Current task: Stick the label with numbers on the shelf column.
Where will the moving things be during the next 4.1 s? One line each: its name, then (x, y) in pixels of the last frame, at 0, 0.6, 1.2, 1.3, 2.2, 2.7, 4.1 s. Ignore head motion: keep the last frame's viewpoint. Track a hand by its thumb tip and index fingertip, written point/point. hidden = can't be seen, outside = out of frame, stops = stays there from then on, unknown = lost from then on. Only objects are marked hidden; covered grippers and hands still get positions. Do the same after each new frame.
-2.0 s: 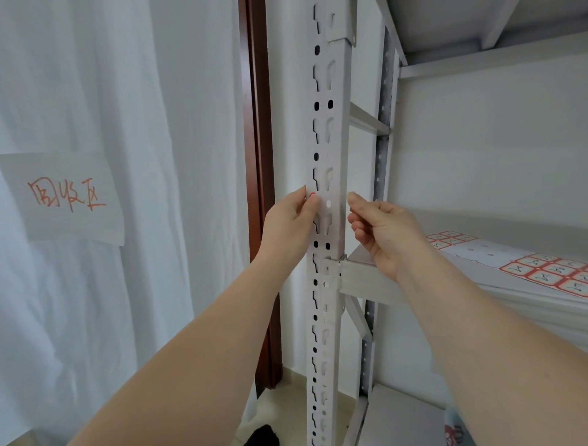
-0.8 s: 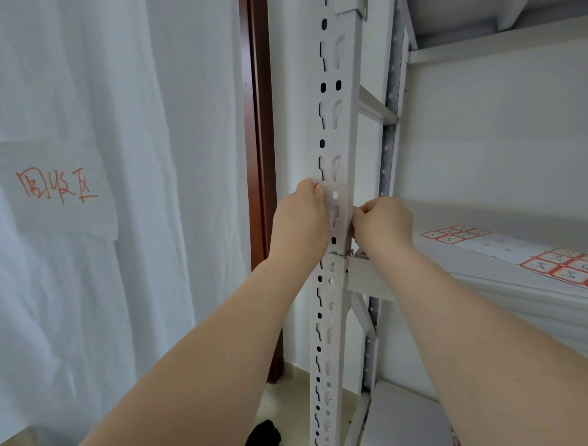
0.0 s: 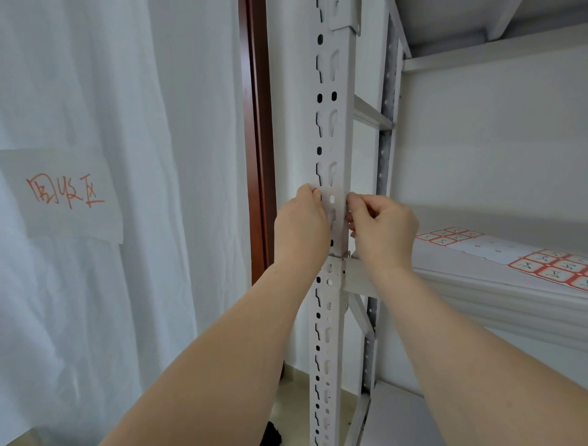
left hand: (311, 187)/(316, 205) (308, 183)/(313, 203) (304, 187)/(318, 211) (306, 184)/(315, 213) (313, 187)/(310, 206) (301, 187)/(298, 212) (287, 202)/(294, 211)

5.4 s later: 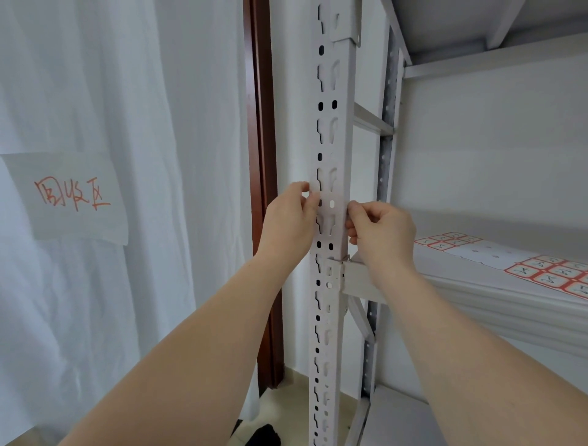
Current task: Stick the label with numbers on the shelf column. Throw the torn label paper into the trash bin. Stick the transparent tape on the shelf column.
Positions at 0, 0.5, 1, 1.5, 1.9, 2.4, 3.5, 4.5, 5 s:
small torn paper scrap: hidden hidden (347, 216) (367, 266) (440, 379) outside hidden hidden hidden
left hand: (313, 188)/(316, 198) (310, 186)/(310, 183) (338, 213)/(345, 215) (364, 270)/(369, 260) (437, 380)/(448, 384) outside (440, 391)/(450, 394) (306, 195)/(312, 215) (311, 188)/(315, 203)
right hand: (354, 201)/(346, 217) (356, 201)/(348, 212) (350, 208)/(342, 219) (367, 260)/(355, 276) (441, 372)/(435, 394) outside (449, 388)/(440, 408) (335, 187)/(338, 208) (336, 188)/(345, 213)

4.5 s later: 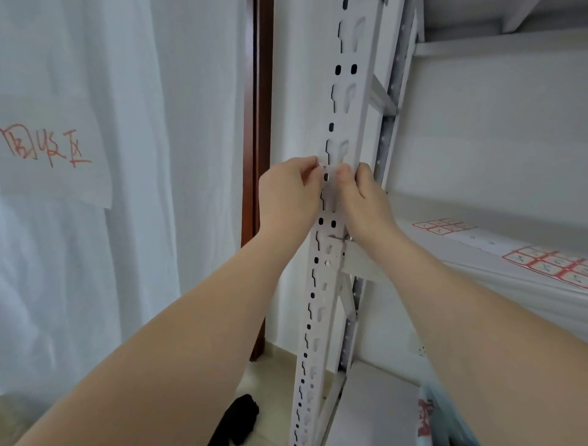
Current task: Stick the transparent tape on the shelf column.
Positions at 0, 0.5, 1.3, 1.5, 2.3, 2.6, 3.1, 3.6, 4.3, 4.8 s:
red-and-white label remnant: (321, 166) hidden hidden hidden hidden hidden (314, 170) (317, 177) hidden hidden
left hand: (312, 168)/(317, 189) (318, 160)/(321, 177) (307, 165)/(315, 185) (308, 162)/(317, 176) (317, 159)/(310, 179) (311, 175)/(305, 193) (308, 169)/(304, 184) (309, 183)/(316, 199) (327, 187)/(341, 200) (314, 176)/(327, 187)
right hand: (343, 162)/(344, 184) (345, 162)/(352, 189) (345, 161)/(349, 190) (346, 161)/(348, 189) (344, 164)/(355, 192) (343, 164)/(352, 193) (344, 163)/(353, 192) (343, 162)/(349, 171) (359, 170)/(351, 183) (357, 185)/(359, 192)

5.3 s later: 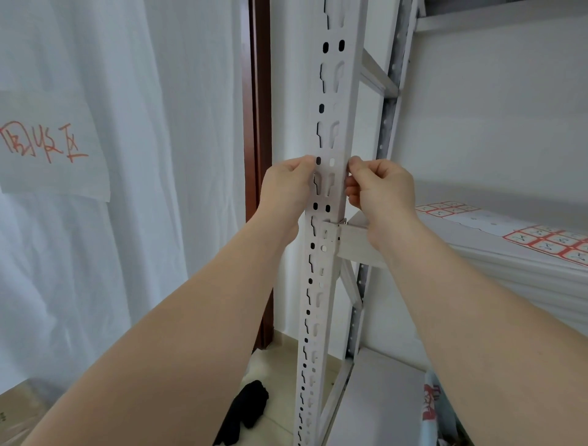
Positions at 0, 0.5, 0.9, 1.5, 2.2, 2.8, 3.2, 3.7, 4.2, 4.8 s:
left hand: (317, 161)/(311, 188) (307, 168)/(317, 184) (307, 165)/(307, 188) (306, 167)/(302, 182) (311, 174)/(326, 179) (313, 167)/(329, 171) (313, 171)/(330, 167) (313, 170)/(327, 166) (308, 164)/(306, 174) (304, 175)/(307, 188)

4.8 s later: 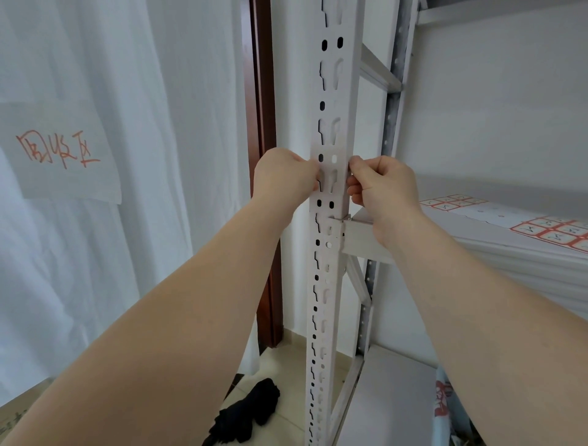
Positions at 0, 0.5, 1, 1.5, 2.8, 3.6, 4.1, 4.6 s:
left hand: (308, 172)/(311, 185) (308, 168)/(318, 168) (312, 167)/(316, 168) (314, 172)/(318, 177) (302, 168)/(303, 162) (312, 167)/(316, 190) (303, 166)/(313, 184) (304, 164)/(312, 186)
right hand: (353, 158)/(354, 171) (354, 158)/(355, 171) (353, 161)/(355, 172) (349, 155)/(350, 168) (346, 167)/(347, 171) (359, 173)/(352, 178) (355, 174)/(351, 179) (353, 172)/(349, 178)

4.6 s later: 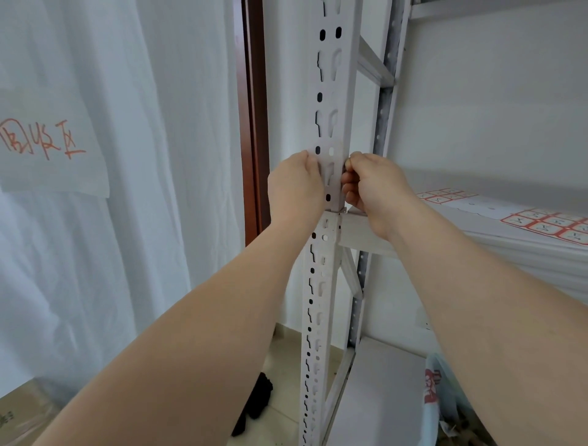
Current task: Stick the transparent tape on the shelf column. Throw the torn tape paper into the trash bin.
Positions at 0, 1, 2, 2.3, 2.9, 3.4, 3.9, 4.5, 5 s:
red-and-white label remnant: hidden hidden hidden hidden hidden (349, 307) (429, 382) (504, 411) hidden
left hand: (300, 156)/(309, 179) (304, 149)/(306, 178) (305, 153)/(309, 181) (299, 150)/(308, 179) (294, 183)/(314, 186) (340, 315)/(360, 311) (424, 393)/(438, 390) (486, 401)/(508, 413) (491, 401)/(490, 420)
right hand: (350, 165)/(346, 170) (350, 164)/(345, 170) (350, 163)/(346, 170) (350, 164)/(345, 171) (325, 176)/(323, 191) (348, 313)/(338, 322) (419, 386)/(424, 402) (506, 408)/(505, 414) (497, 408)/(511, 430)

